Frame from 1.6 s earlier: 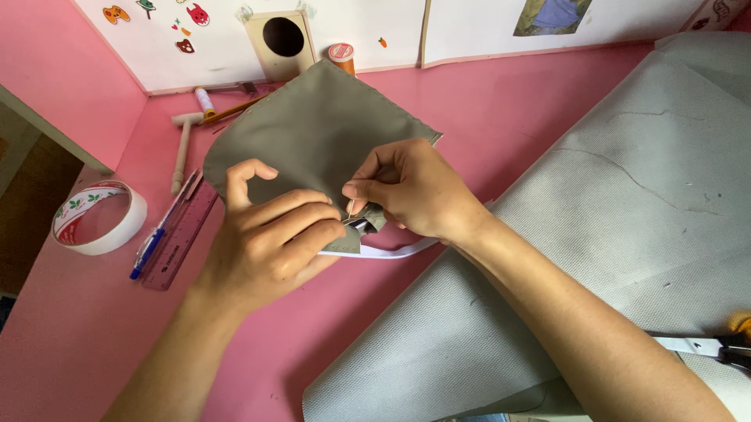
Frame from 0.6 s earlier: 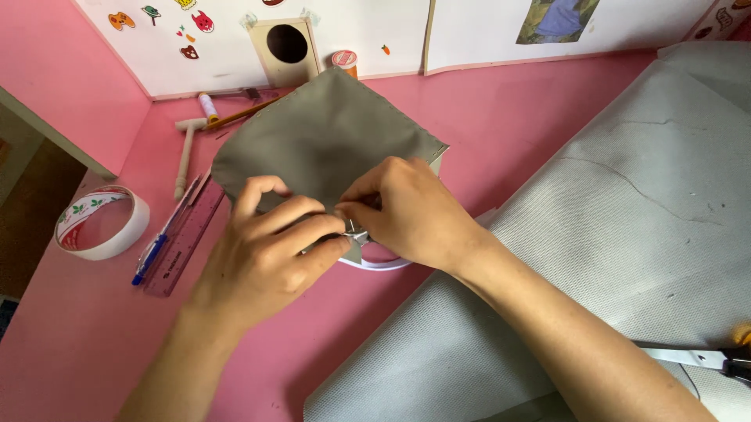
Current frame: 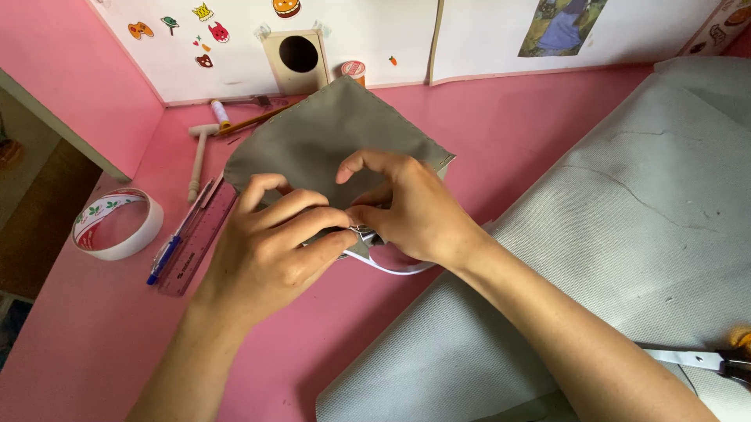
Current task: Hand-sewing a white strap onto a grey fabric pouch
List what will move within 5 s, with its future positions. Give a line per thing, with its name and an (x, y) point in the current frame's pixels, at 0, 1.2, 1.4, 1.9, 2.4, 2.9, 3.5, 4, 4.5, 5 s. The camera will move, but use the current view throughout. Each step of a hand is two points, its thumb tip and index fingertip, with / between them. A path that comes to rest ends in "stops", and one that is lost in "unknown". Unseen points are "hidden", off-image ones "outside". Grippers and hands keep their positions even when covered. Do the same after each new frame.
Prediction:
sewing needle with thread: (356, 227) (374, 216) (377, 214) (369, 230) (358, 221) (373, 225) (360, 202) (367, 215) (381, 198) (370, 221)
left hand: (341, 213)/(343, 238) (328, 210)/(325, 235) (327, 216)/(324, 244) (333, 224)/(329, 241) (336, 227)/(330, 245) (337, 226)/(333, 241) (336, 227)/(332, 244) (355, 236)/(346, 252) (343, 229)/(339, 247) (330, 215)/(338, 236)
right hand: (350, 216)/(343, 188) (387, 219)/(380, 218) (393, 211)/(388, 217) (387, 245)/(372, 243) (354, 205)/(358, 211) (376, 191)/(375, 214) (377, 174)/(365, 181) (366, 197)/(365, 211) (405, 163)/(403, 175) (396, 222)/(380, 245)

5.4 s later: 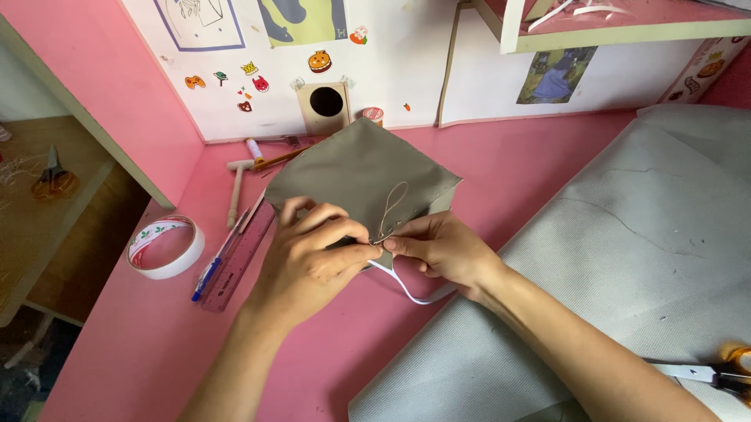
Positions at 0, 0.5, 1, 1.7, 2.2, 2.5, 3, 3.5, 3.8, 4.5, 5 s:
white strap: (412, 299) (417, 299) (419, 297) (414, 298) (413, 293) (418, 288) (414, 276) (413, 275) (412, 276) (405, 269) (406, 261)
sewing needle with thread: (385, 239) (397, 239) (406, 222) (434, 189) (386, 244) (383, 244) (384, 241) (383, 242) (383, 242) (382, 248) (392, 241)
left hand: (367, 241)/(366, 261) (370, 249)/(366, 264) (366, 246)/(366, 258) (360, 238)/(361, 262) (358, 247)/(361, 267) (368, 246)/(369, 268) (378, 251)/(371, 266) (371, 246)/(368, 268) (371, 246)/(368, 268) (376, 252)/(378, 268) (376, 241)/(376, 247)
right hand: (384, 243)/(384, 248) (420, 243)/(397, 239) (420, 200)/(412, 205) (443, 184)/(439, 191) (414, 242)/(393, 226) (400, 238)/(390, 236) (395, 236)/(386, 228) (397, 235)/(387, 229) (396, 236)/(386, 232) (390, 241)/(381, 237) (400, 231)/(391, 233)

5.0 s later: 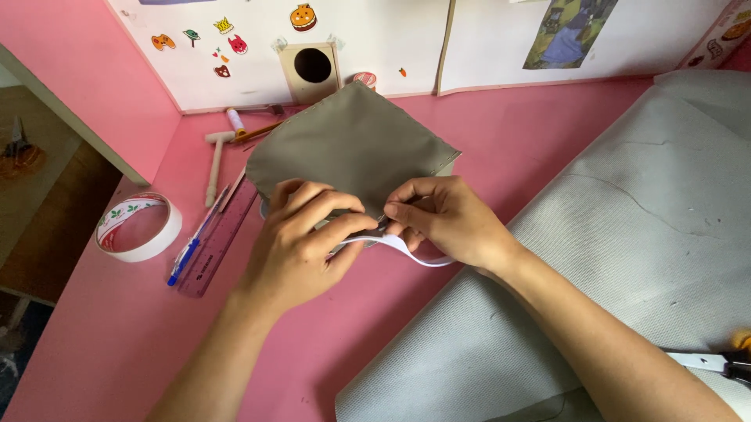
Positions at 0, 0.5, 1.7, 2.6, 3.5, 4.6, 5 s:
white strap: (397, 244) (394, 237) (399, 227) (399, 254) stops
sewing needle with thread: (383, 220) (381, 219) (384, 204) (376, 220) stops
left hand: (363, 222)/(363, 228) (353, 217)/(357, 216) (357, 221)/(364, 219) (363, 225)/(367, 240) (362, 224)/(363, 243) stops
right hand: (390, 209)/(381, 212) (385, 214)/(383, 223) (386, 195)/(377, 204) (386, 205)/(382, 215) stops

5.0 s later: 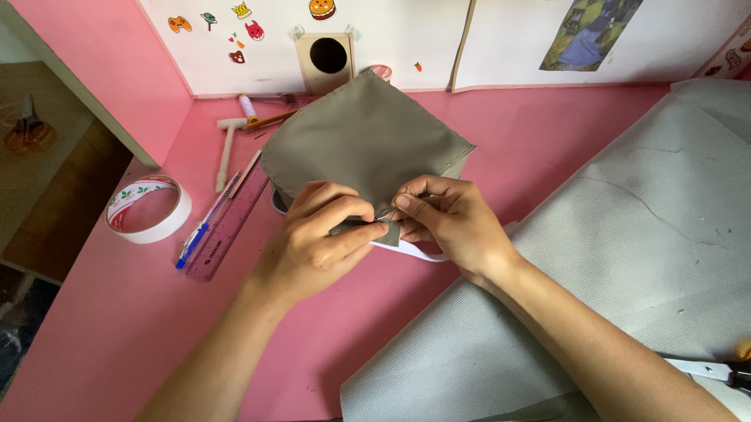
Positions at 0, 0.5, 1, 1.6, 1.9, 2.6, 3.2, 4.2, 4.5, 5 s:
grey fabric pouch: (363, 155) (362, 154) (363, 155) (364, 153) (365, 153) (351, 152) (345, 155) (350, 156) (324, 148) (334, 147)
white strap: (411, 250) (411, 249) (410, 250) (410, 245) (411, 236) (417, 207) (421, 192) (390, 184) (374, 165) (398, 163)
sewing needle with thread: (387, 213) (388, 213) (387, 214) (387, 214) (392, 211) (449, 146) (400, 190) (387, 201) (406, 194) (422, 162)
left hand: (371, 215)/(374, 235) (371, 212)/(374, 235) (372, 215)/(375, 234) (364, 213)/(378, 226) (371, 208)/(382, 216) (370, 198)/(379, 198) (377, 204)/(386, 202) (369, 202)/(377, 197) (342, 183)/(339, 179) (371, 183)/(377, 177)
right hand: (402, 198)/(395, 203) (401, 200)/(396, 205) (400, 203)/(396, 206) (393, 211)/(386, 218) (398, 207)/(395, 223) (458, 141)/(459, 136) (404, 210)/(394, 204) (393, 210)/(386, 208) (420, 202)/(411, 194) (430, 162)/(435, 155)

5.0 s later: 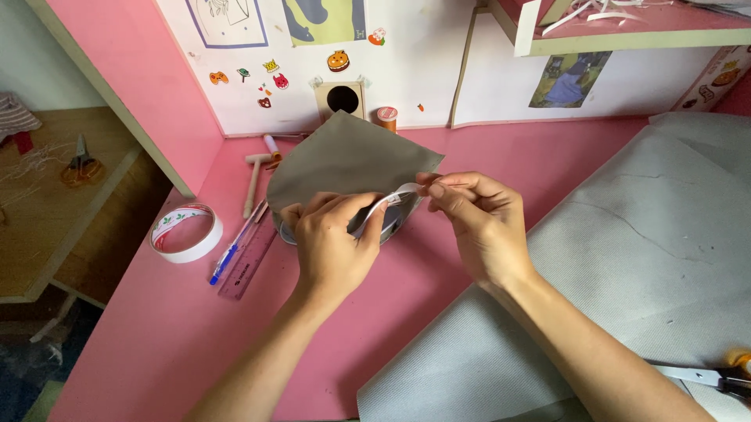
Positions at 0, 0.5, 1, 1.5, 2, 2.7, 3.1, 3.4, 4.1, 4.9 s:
white strap: (402, 189) (392, 196) (393, 184) (396, 231) (402, 239) (406, 217) (417, 214) (416, 215) (425, 201) (406, 225)
sewing needle with thread: (422, 188) (414, 197) (402, 211) (397, 239) hidden hidden hidden (392, 233) (391, 225) (415, 207)
left hand: (381, 206)/(385, 201) (378, 203)/(383, 201) (371, 194)/(369, 194) (369, 230)/(377, 216) (367, 226)/(369, 229) (367, 206)/(371, 200) (381, 234)/(381, 222) (374, 214)/(375, 214) (370, 205)/(379, 206) (376, 226)/(377, 211)
right hand: (429, 188)/(433, 182) (425, 194)/(425, 190) (404, 213)/(397, 217) (403, 246)/(405, 254) (409, 247)/(411, 252) (408, 225)/(412, 232) (408, 223)/(415, 235) (401, 242)/(401, 249) (397, 231)/(389, 237) (420, 206)/(404, 197)

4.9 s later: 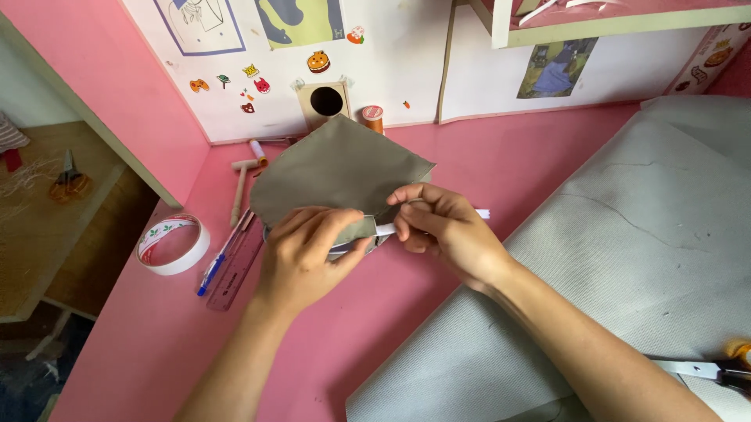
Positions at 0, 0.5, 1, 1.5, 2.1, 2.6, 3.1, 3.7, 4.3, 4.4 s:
white strap: (388, 229) (396, 199) (397, 202) (407, 211) (412, 210) (410, 213) (406, 198) (404, 192) (411, 203) (412, 205)
sewing needle with thread: (398, 209) (369, 232) (373, 226) (379, 228) hidden hidden (382, 217) (384, 216) (388, 222) (388, 223)
left hand: (358, 230)/(357, 215) (353, 213)/(358, 219) (355, 214)/(361, 220) (363, 221)/(370, 222) (368, 221)/(361, 198) (366, 219)/(373, 213) (366, 215)/(373, 211) (365, 213)/(372, 212) (366, 218)/(375, 211) (366, 221)/(379, 214)
right hand: (403, 208)/(387, 200) (377, 242)/(365, 247) (381, 235)/(367, 238) (383, 235)/(372, 238) (382, 234)/(368, 229) (382, 234)/(368, 236) (389, 227)/(376, 229) (393, 224)/(378, 226) (393, 223)/(378, 224) (394, 225)/(382, 230)

